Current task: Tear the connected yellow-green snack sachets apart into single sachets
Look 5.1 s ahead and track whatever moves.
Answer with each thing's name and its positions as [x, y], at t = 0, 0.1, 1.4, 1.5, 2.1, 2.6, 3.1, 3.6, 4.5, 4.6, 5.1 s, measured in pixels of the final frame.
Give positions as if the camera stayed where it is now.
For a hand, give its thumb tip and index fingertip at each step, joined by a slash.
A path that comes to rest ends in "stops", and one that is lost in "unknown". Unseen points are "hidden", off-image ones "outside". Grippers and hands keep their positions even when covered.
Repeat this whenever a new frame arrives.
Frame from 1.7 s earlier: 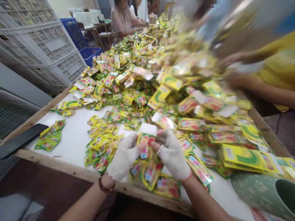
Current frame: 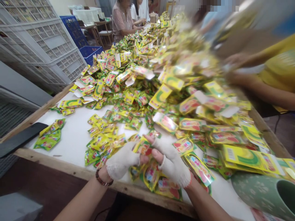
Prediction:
yellow watermelon-print snack box: [143, 148] [143, 148] [162, 153] stops
yellow watermelon-print snack box: [166, 123] [166, 123] [166, 123] [166, 123] [167, 118] [171, 117] [145, 128] [149, 143] [152, 140] [153, 141] [153, 152]
bunch of yellow-green sachets: hidden hidden [147, 137] [148, 135] [182, 126] [180, 127] [176, 133] [163, 141] hidden hidden hidden
left hand: [153, 158]/[154, 148] [153, 155]/[153, 146] [141, 131]/[142, 138] unknown
right hand: [152, 151]/[145, 136] [151, 152]/[144, 135] [147, 137]/[149, 136] [148, 136]/[150, 136] [177, 125]/[177, 122] [178, 126]/[175, 123] [172, 129]/[171, 127] [160, 138]/[160, 138] [153, 145]/[157, 153] [155, 142]/[155, 147] [156, 139]/[158, 140]

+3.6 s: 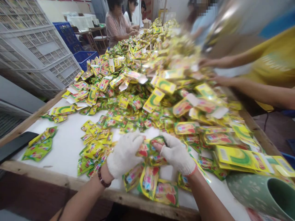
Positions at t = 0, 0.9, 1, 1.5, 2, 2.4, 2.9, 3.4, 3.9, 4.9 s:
yellow watermelon-print snack box: [142, 149] [145, 147] [145, 147] [145, 159] [145, 155] [143, 156] [140, 154] [137, 161] [134, 158] [134, 158]
left hand: [139, 152]/[144, 140] [145, 148]/[144, 135] [145, 148]/[147, 141] [145, 147]/[142, 143] [152, 161]/[154, 158] [150, 162]/[153, 155] [151, 159]/[151, 156] [144, 151]/[144, 153] [130, 128]/[127, 127] [144, 139]/[140, 133]
right hand: [154, 143]/[154, 143] [147, 151]/[151, 159] [149, 147]/[149, 153] [150, 144]/[152, 145] [149, 146]/[147, 133] [150, 143]/[143, 140] [149, 151]/[142, 138] [150, 144]/[145, 140] [173, 137]/[174, 130] [150, 138]/[152, 139]

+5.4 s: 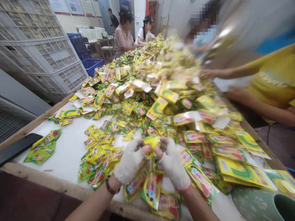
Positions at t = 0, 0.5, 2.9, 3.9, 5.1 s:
bunch of yellow-green sachets: [152, 146] [171, 135] [156, 148] hidden hidden
left hand: [150, 145]/[148, 147] [163, 120]/[160, 124] [140, 154]/[144, 140] [145, 157]/[148, 145] [141, 154]/[145, 141]
right hand: [155, 146]/[158, 140] [167, 137]/[167, 132] [156, 147]/[157, 142] [159, 147]/[156, 149] [159, 150]/[154, 148]

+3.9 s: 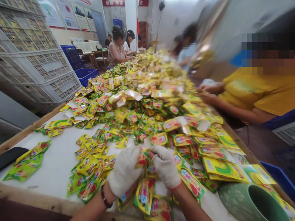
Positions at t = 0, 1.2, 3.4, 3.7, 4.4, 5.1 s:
yellow watermelon-print snack box: [142, 158] [139, 154] [140, 163] [140, 165] [140, 171] [135, 169]
left hand: [137, 163]/[140, 151] [134, 160]/[137, 148] [148, 174]/[152, 165] [147, 177]/[148, 168] [150, 163]/[151, 161] [139, 176]/[134, 163]
right hand: [149, 152]/[147, 154] [149, 155]/[145, 153] [147, 160]/[137, 151] [145, 155]/[139, 151] [145, 158]/[138, 150] [175, 161]/[172, 156]

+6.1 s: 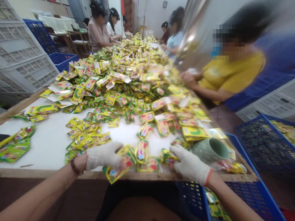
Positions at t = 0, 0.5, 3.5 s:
yellow watermelon-print snack box: [126, 158] [120, 148] hidden
yellow watermelon-print snack box: [115, 172] [110, 163] hidden
left hand: [126, 162]/[124, 154] [124, 154]/[127, 149] [106, 184]/[113, 169]
right hand: [175, 163]/[169, 151] [155, 143]/[151, 134] unknown

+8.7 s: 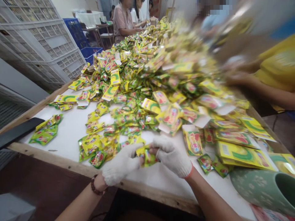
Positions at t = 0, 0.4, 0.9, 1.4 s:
bunch of yellow-green sachets: [147, 155] [156, 149] [188, 131] [185, 136]
yellow watermelon-print snack box: [170, 118] [170, 118] [168, 117] [157, 133]
right hand: [151, 150]/[150, 154] [159, 148]/[156, 139] [194, 132]/[191, 127] [191, 135]/[189, 130]

